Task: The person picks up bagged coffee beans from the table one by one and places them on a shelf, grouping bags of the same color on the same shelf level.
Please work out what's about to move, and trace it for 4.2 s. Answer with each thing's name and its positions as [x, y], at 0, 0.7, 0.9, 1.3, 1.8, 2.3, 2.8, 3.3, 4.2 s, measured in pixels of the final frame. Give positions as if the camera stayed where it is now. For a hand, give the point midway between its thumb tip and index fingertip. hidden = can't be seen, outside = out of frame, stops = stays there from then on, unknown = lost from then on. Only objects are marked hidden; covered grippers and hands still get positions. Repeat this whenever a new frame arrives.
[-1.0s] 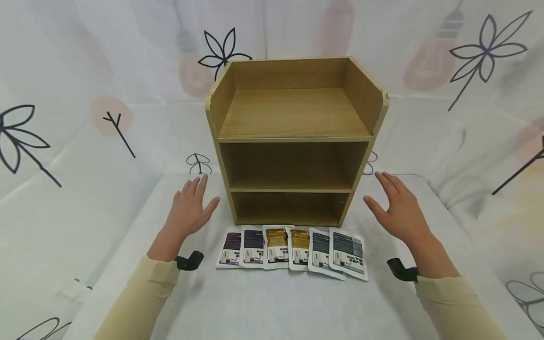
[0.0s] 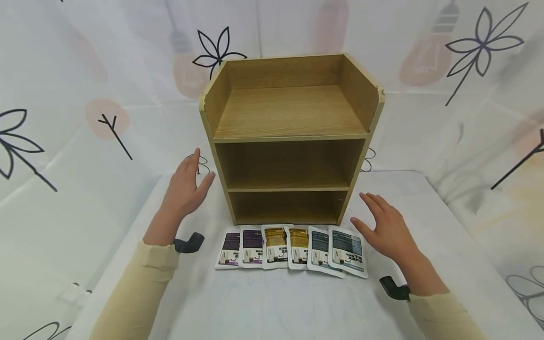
blue and white coffee bag: [348, 251] [348, 251] [348, 251] [348, 251] [348, 251] [344, 252] [344, 251] [344, 250] [339, 234]
left hand: [212, 161] [210, 146] [211, 142] [213, 134] [213, 119] [212, 109] [216, 100] [219, 101] [220, 104]
right hand: [365, 208] [357, 223] [354, 227] [349, 236] [343, 245] [342, 254] [343, 259] [347, 258] [352, 241]

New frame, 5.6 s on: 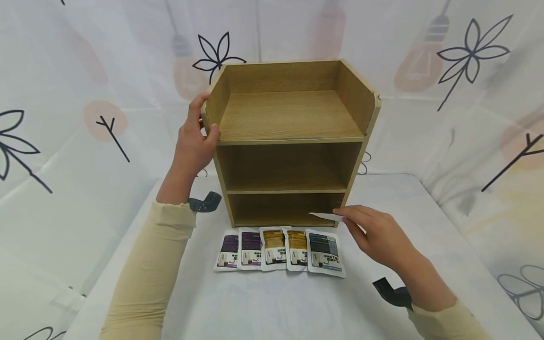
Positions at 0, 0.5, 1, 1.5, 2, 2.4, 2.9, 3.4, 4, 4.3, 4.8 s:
blue and white coffee bag: [330, 216] [327, 207] [324, 192] [326, 171] [330, 148] [333, 128] [326, 126] [325, 126] [325, 121] stops
right hand: [349, 220] [346, 210] [349, 194] [356, 174] [362, 151] [364, 134] [346, 132] [336, 132] [328, 129] stops

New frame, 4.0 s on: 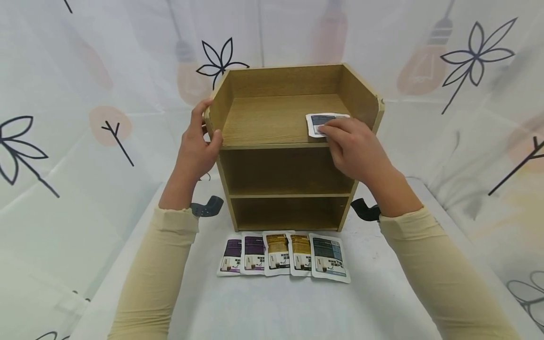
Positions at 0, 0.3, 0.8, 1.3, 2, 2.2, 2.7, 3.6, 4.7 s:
right hand: [331, 133] [332, 132] [331, 131] [331, 135] [342, 151] [345, 160] [346, 189] [343, 211] [333, 248]

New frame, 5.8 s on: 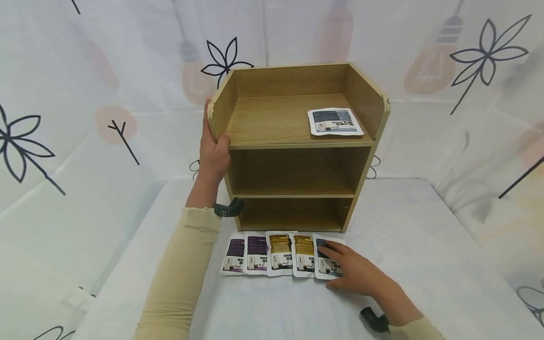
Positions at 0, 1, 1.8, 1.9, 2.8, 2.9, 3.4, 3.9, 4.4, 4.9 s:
blue and white coffee bag: [331, 258] [326, 246] [322, 232] [321, 230] [311, 212] [309, 208] [300, 195] [294, 175] [288, 157] [286, 144]
right hand: [329, 269] [336, 250] [338, 234] [338, 232] [331, 212] [330, 210] [324, 197] [320, 179] [314, 163] [307, 150]

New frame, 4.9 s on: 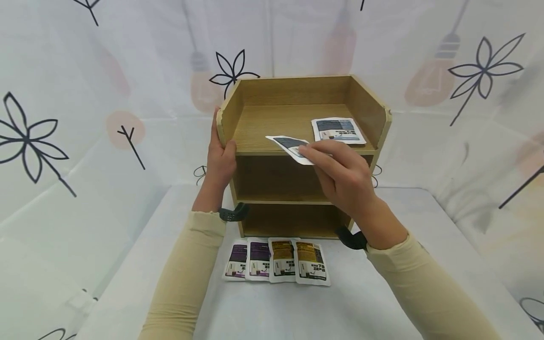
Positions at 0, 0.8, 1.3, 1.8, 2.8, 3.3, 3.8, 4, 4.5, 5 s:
blue and white coffee bag: [294, 149] [284, 145] [285, 142] [283, 136] [282, 130] stops
right hand: [313, 156] [292, 154] [288, 155] [285, 150] [285, 140] [292, 152] [298, 179] [302, 187] [305, 207] [308, 225]

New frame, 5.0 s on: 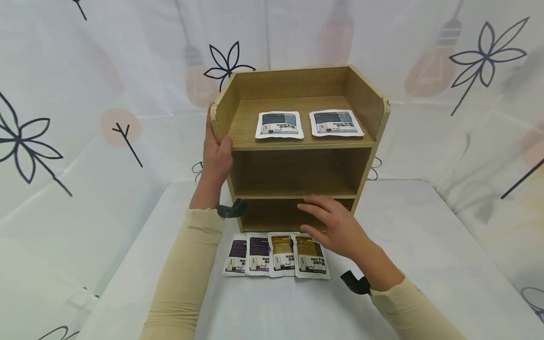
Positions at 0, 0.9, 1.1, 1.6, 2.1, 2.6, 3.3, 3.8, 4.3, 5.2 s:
gold and white coffee bag: [310, 256] [310, 256] [310, 256] [309, 255] [309, 255] [308, 254] [306, 246] [305, 240] [306, 238] [305, 230]
right hand: [307, 220] [309, 246] [309, 252] [309, 261] [312, 263] [312, 264] [316, 250] [319, 244] [321, 242] [322, 234]

